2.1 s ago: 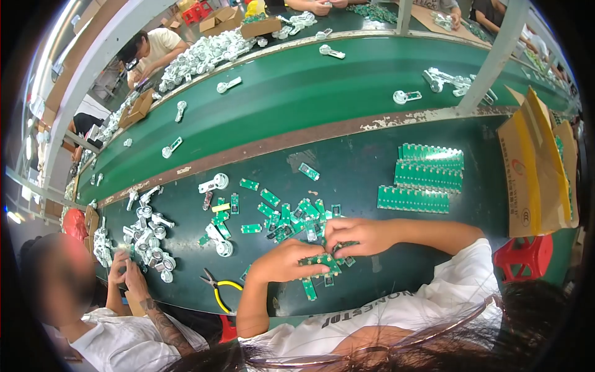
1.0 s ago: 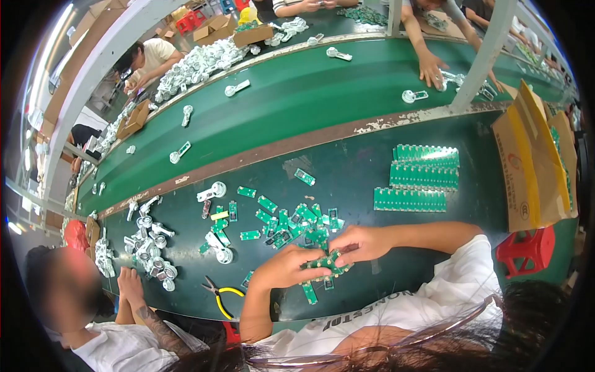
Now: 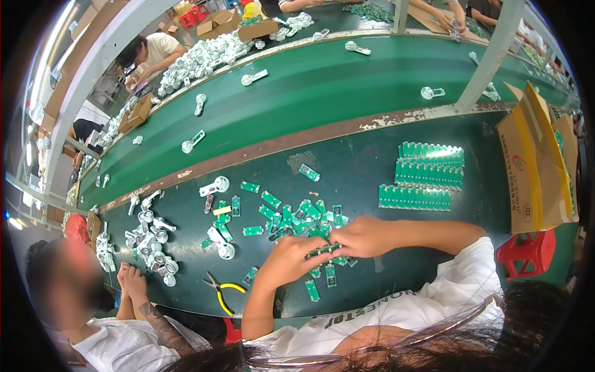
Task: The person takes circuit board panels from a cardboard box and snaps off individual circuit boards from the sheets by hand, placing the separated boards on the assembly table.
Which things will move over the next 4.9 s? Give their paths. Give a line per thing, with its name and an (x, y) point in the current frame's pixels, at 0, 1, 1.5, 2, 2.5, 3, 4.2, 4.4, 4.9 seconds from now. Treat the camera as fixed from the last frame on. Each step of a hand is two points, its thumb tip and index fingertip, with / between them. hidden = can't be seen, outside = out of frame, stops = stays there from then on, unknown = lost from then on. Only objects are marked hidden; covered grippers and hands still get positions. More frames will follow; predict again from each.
short green circuit board panel piece: (321, 251) (316, 248) (325, 254) (327, 262) (327, 248) (333, 259) (339, 246) (338, 247) hidden
left hand: (330, 259)/(325, 247) (326, 256)/(314, 249) (332, 263)/(329, 250) (338, 272)/(337, 264) (331, 255)/(328, 249) (337, 265)/(337, 262) (335, 246)/(332, 250) (337, 248)/(335, 252) (258, 217)/(259, 202)
right hand: (337, 258)/(339, 246) (337, 256)/(329, 222) (338, 264)/(342, 252) (344, 268)/(346, 262) (336, 260)/(339, 242) (348, 269)/(352, 259) (344, 250)/(342, 245) (344, 248)/(344, 247) (339, 237)/(335, 227)

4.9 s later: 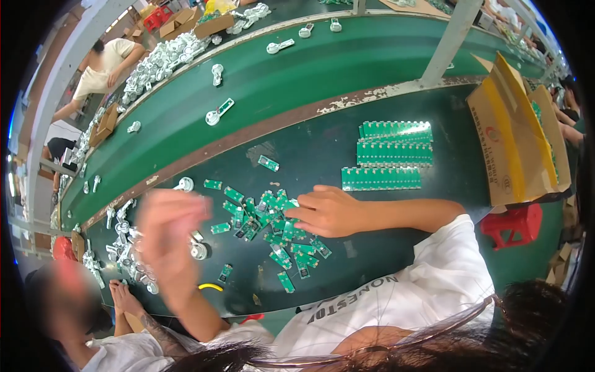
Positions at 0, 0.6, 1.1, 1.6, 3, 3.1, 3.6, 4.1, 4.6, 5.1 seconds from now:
green circuit board panel: (394, 153) (394, 153) (394, 153) (394, 153) (394, 153) (394, 153) (394, 153) (394, 153) (394, 153) (397, 142)
left hand: (197, 217)/(196, 202) outside/(100, 353) (177, 291)/(143, 308) (186, 313)/(131, 297) outside outside unknown
right hand: (301, 226)/(295, 216) (303, 235)/(297, 228) (303, 233)/(296, 227) (303, 233)/(297, 227) (421, 147)/(424, 129) (417, 153)/(419, 139) (508, 298)/(479, 299) (490, 330)/(488, 329) (418, 146)/(420, 130) (425, 135)/(424, 132)

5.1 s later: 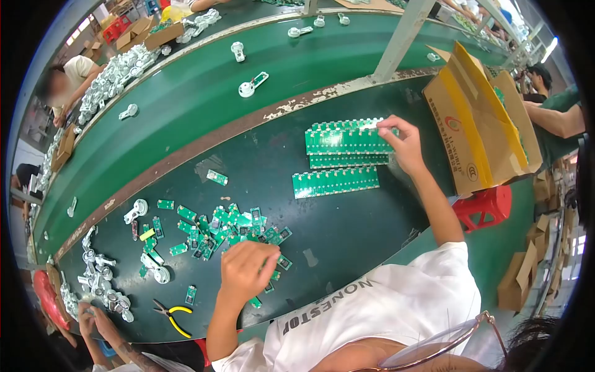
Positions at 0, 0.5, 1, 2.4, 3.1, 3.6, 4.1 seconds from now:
green circuit board panel: (349, 141) (211, 245) (209, 274) (221, 276) (160, 320) (202, 327) (204, 321)
left hand: (275, 253)/(275, 250) (193, 273)/(188, 253) (226, 269)/(215, 249) (237, 265)/(237, 256) (157, 300)/(161, 295) (197, 309)/(203, 307) (201, 304)/(207, 304)
right hand: (379, 131)/(377, 129) (233, 234)/(221, 214) (240, 252)/(245, 256) (247, 262)/(251, 251) (289, 301)/(275, 308) (203, 258)/(182, 252) (141, 218)/(133, 204)

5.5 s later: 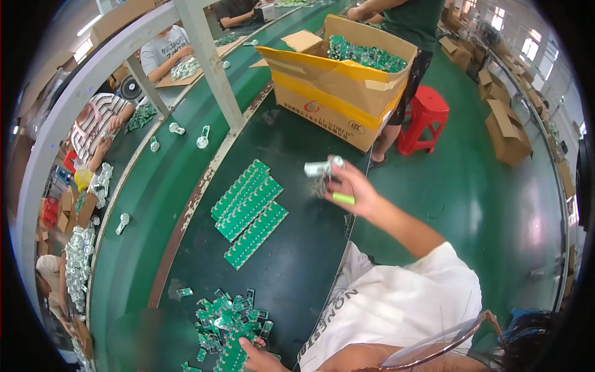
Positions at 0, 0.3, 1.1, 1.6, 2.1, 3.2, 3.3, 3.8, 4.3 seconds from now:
green circuit board panel: (234, 352) (235, 353) (233, 345) (229, 343) (232, 351) (210, 341) stops
white plastic housing with yellow battery and small board: (324, 169) (302, 142) (256, 57) outside hidden hidden hidden hidden hidden
left hand: (240, 339)/(251, 339) (239, 338)/(248, 338) (236, 330)/(244, 330) (234, 328)/(241, 329) (237, 330)/(240, 329) (217, 336)/(210, 327) (216, 335)/(210, 326) (220, 330)/(217, 329) (214, 335)/(208, 330)
right hand: (334, 167)/(330, 160) (307, 140)/(307, 139) (267, 58)/(266, 44) outside outside (215, 328)/(219, 323) (217, 327)/(221, 322) (214, 329)/(209, 322) (219, 331)/(214, 324)

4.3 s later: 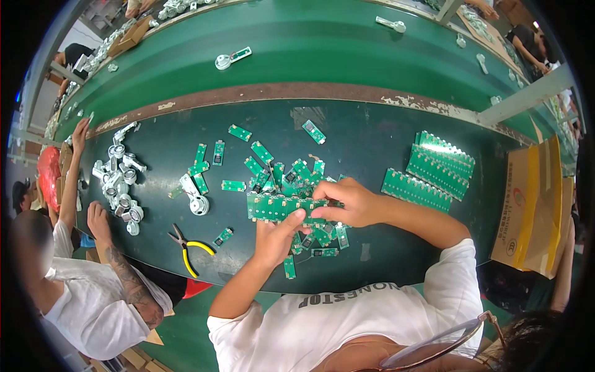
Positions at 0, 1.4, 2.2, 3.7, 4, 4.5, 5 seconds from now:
green circuit board panel: (286, 207) (289, 213) (292, 207) (298, 213) (308, 222) hidden hidden
left hand: (299, 211)/(297, 196) (306, 215)/(300, 211) (298, 211)/(304, 208) (294, 215)/(286, 213) (310, 222)/(306, 217) (273, 203)/(272, 198) (285, 198)/(278, 196)
right hand: (315, 218)/(318, 205) (315, 230)/(307, 200) (316, 220)/(318, 206) (314, 239)/(322, 217) (322, 248)/(320, 229) (311, 228)/(307, 191) (429, 192)/(441, 176)

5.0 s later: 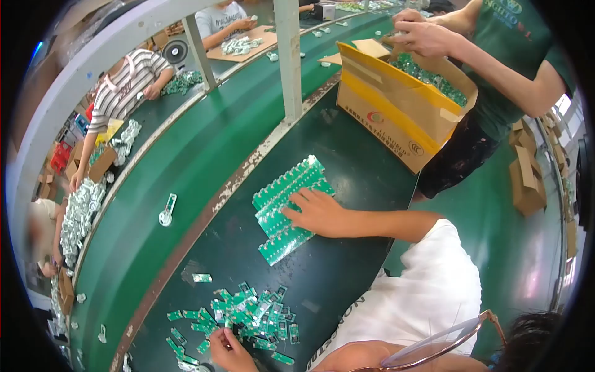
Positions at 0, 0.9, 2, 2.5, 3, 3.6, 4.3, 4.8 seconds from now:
green circuit board panel: (294, 207) (202, 325) (248, 340) (252, 347) (220, 359) (187, 333) (253, 344) (270, 348)
left hand: (225, 330)/(222, 332) (201, 337)/(199, 335) (254, 343)/(241, 343) (254, 349)/(241, 350) (227, 342)/(220, 343) (146, 328)/(145, 326) (251, 343)/(243, 337) (260, 350)/(258, 341)
right hand: (297, 227)/(289, 210) (200, 309)/(192, 298) (254, 333)/(259, 325) (252, 339)/(260, 334) (231, 327)/(225, 316) (208, 335)/(204, 334) (262, 335)/(260, 326) (263, 342)/(269, 336)

